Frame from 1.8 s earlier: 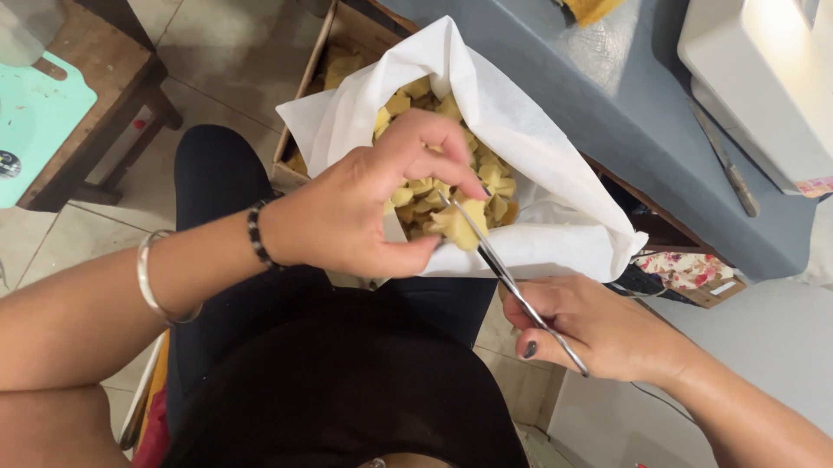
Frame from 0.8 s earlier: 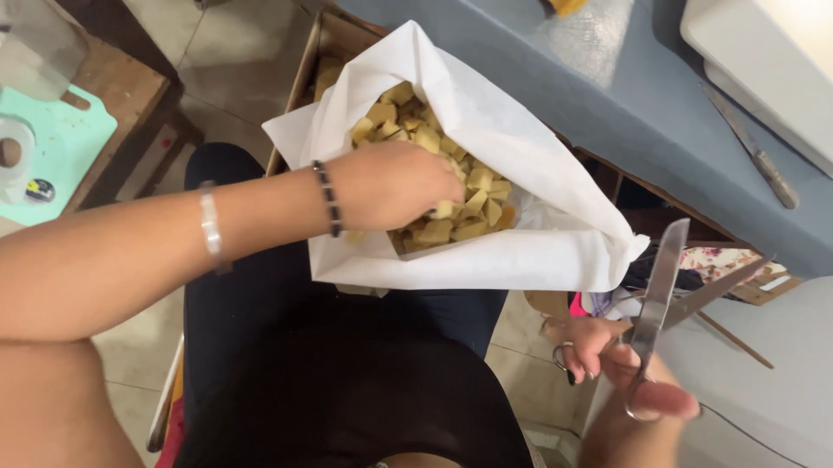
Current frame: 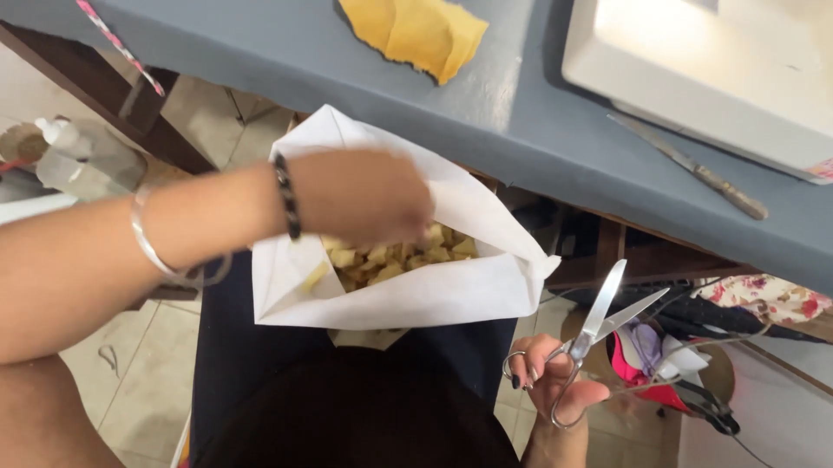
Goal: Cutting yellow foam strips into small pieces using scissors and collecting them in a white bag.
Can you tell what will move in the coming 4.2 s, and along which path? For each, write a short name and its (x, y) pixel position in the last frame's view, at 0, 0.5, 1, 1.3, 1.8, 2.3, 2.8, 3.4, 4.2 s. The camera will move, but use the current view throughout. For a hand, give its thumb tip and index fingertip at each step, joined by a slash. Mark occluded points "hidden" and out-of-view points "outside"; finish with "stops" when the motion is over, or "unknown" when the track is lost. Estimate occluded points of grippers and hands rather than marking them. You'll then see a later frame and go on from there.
metal scissors: (582, 344) (581, 378) (436, 389) (383, 381) (381, 386) (388, 376) (396, 365) (386, 354) (382, 359)
wide yellow foam strip: (414, 31) (423, 41) (278, 190) (220, 239) (264, 308) (294, 305) (286, 308) (320, 313) (310, 329)
left hand: (426, 205)/(418, 214) (387, 42)/(399, 16) (260, 128)/(303, 140) (220, 264)/(277, 186) (315, 376)/(310, 302) (342, 374)/(333, 320) (323, 387)/(325, 310) (336, 353)/(334, 325) (330, 359)/(323, 338)
right hand: (605, 395)/(533, 374) (546, 419)/(522, 387) (419, 463)/(401, 411) (358, 450)/(366, 404) (327, 434)/(378, 359) (349, 411)/(394, 388) (359, 394)/(404, 378) (346, 411)/(383, 357) (343, 412)/(385, 377)

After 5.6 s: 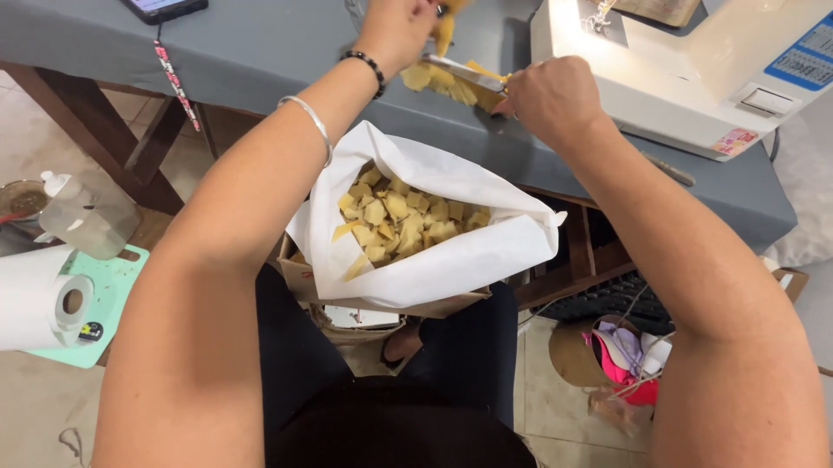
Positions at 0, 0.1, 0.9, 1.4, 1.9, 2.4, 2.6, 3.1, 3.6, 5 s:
metal scissors: (484, 81) (485, 84) (514, 178) (449, 246) (460, 272) (449, 259) (452, 272) (445, 259) (445, 255) (429, 265)
narrow orange-yellow foam strip: (445, 26) (443, 19) (359, 168) (387, 259) (354, 258) (365, 261) (356, 252) (367, 248) (376, 246) hidden
left hand: (434, 12)/(439, 19) (436, 5)/(437, 14) (346, 207)/(344, 203) (375, 280)/(380, 276) (341, 274)/(352, 271) (345, 265)/(360, 261) (337, 258)/(353, 252) (354, 247)/(368, 240) (366, 239)/(380, 231) (376, 230)/(343, 209)
right hand: (497, 110)/(535, 107) (496, 115)/(534, 112) (519, 211)/(550, 241) (453, 279)/(483, 320) (460, 294)/(496, 333) (458, 294)/(497, 332) (453, 295)/(490, 332) (455, 292)/(497, 332) (456, 296)/(497, 329) (447, 303)/(487, 327)

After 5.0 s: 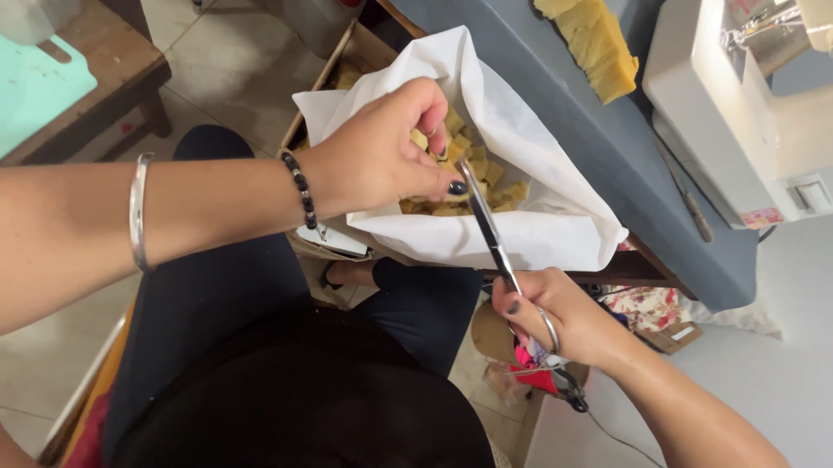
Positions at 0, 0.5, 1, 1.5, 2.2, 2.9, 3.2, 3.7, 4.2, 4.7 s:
metal scissors: (492, 241) (615, 319) (587, 347) (576, 353) (455, 315) (458, 326) (465, 324) (457, 330) (463, 319) (464, 311)
wide yellow foam strip: (592, 39) (592, 39) (611, 58) (676, 83) (556, 137) (533, 206) (531, 204) (552, 210) (540, 231) (543, 235)
left hand: (455, 180)/(431, 140) (439, 186)/(464, 195) (592, 52)/(607, 25) (641, 89)/(679, 96) (501, 226)/(501, 168) (498, 286)/(494, 245) (500, 290)/(492, 244) (503, 282)/(504, 238) (488, 289)/(504, 248) (506, 274)/(504, 230)
right hand: (509, 294)/(524, 326) (646, 370)/(560, 345) (587, 377)/(534, 339) (573, 386)/(521, 356) (449, 380)/(413, 337) (426, 344)/(450, 317) (434, 346)/(454, 337) (433, 352)/(450, 321) (433, 336)/(454, 322) (432, 330)/(464, 327)

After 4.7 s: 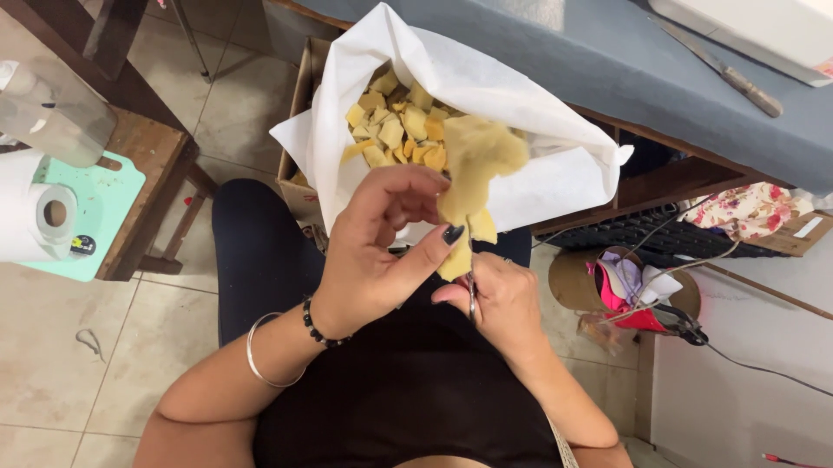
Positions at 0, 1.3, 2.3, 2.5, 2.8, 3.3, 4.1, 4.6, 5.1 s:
metal scissors: (471, 273) (467, 307) (471, 239) (470, 227) (466, 229) (481, 226) (499, 118) (483, 27) (490, 62)
wide yellow foam strip: (472, 182) (458, 233) (479, 248) (477, 238) (467, 227) (475, 239) (483, 236) (486, 132) (457, 91)
left hand: (450, 232)/(438, 189) (438, 224)/(422, 202) (442, 236)/(433, 220) (445, 242)/(429, 210) (447, 255)/(437, 213) (447, 261)/(444, 226) (460, 154)/(453, 113) (468, 86)/(462, 53) (502, 97)/(459, 44)
right hand: (440, 299)/(479, 287) (425, 298)/(452, 273) (410, 306)/(449, 256) (420, 295)/(453, 245) (437, 286)/(460, 236) (448, 285)/(451, 247) (466, 249)/(487, 232) (511, 175)/(529, 192) (534, 111)/(569, 114)

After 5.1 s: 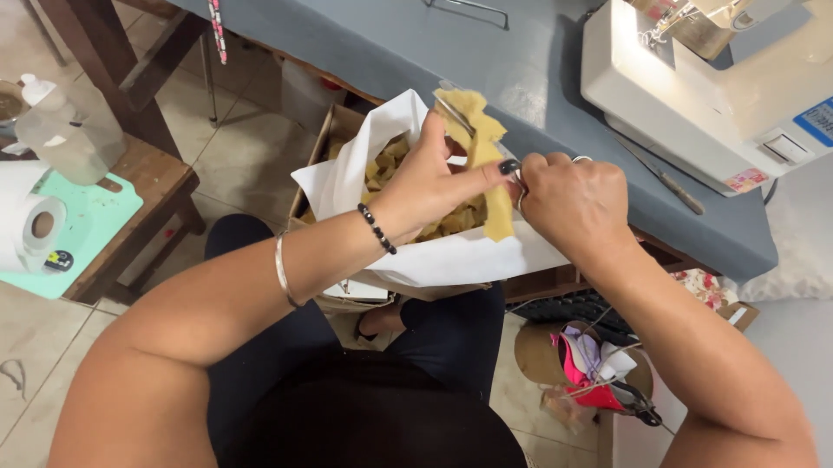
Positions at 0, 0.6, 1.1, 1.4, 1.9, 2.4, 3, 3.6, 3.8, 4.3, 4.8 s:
metal scissors: (488, 146) (579, 142) (497, 159) (605, 123) (646, 144) (710, 154) (663, 159) (490, 294) (475, 281) (477, 265) (468, 261)
wide yellow foam strip: (484, 156) (410, 188) (409, 213) (465, 166) (474, 171) (423, 149) (496, 116) stops
thin yellow foam strip: hidden hidden hidden hidden hidden (613, 99) (562, 177) (464, 199) (454, 221) (427, 209) (428, 236)
left hand: (505, 168)/(470, 129) (430, 173)/(451, 94) (452, 204)/(486, 165) (433, 206)/(455, 167) (440, 198)/(448, 153) (403, 171)/(413, 132) (565, 179)/(599, 141) (435, 195)/(439, 203) (428, 202)/(440, 212) (384, 192)/(385, 219) (411, 225)/(438, 215)
right hand: (520, 185)/(546, 191) (552, 189)/(601, 193) (472, 192)/(477, 162) (529, 144)/(537, 142) (567, 146)/(571, 155) (637, 142)/(636, 149) (580, 196)/(581, 203) (516, 314)/(481, 358) (481, 299)/(473, 341) (485, 298)/(508, 338) (473, 285)/(494, 326)

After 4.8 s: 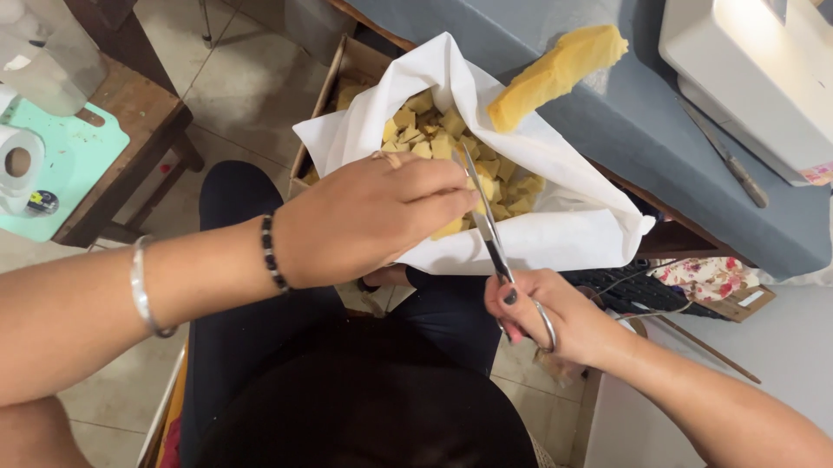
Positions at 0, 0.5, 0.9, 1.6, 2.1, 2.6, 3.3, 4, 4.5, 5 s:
metal scissors: (496, 254) (488, 267) (502, 274) (503, 269) (487, 256) (487, 241) (483, 257) (513, 248) (463, 410) (528, 324)
wide yellow foam strip: (556, 74) (556, 74) (556, 74) (556, 74) (556, 74) (556, 74) (556, 74) (556, 74) (574, 85) (559, 102)
thin yellow foam strip: (453, 224) (468, 203) (451, 185) (451, 190) (483, 200) (443, 201) (433, 175) (442, 182) hidden hidden
left hand: (432, 208)/(467, 199) (425, 182)/(434, 207) (415, 181)/(451, 180) (413, 179)/(428, 189) (446, 232)/(460, 228) (424, 194)/(412, 180) (420, 182)/(430, 154) (431, 173)/(438, 167) (535, 108)/(543, 78) (533, 97)/(532, 95)
right hand: (500, 288)/(515, 328) (505, 300)/(495, 336) (518, 302)/(504, 339) (514, 297)/(518, 332) (491, 286)/(504, 328) (493, 281)/(512, 319) (499, 291)/(497, 325) (537, 289)/(530, 325) (545, 344)/(524, 374) (525, 434)/(583, 330)

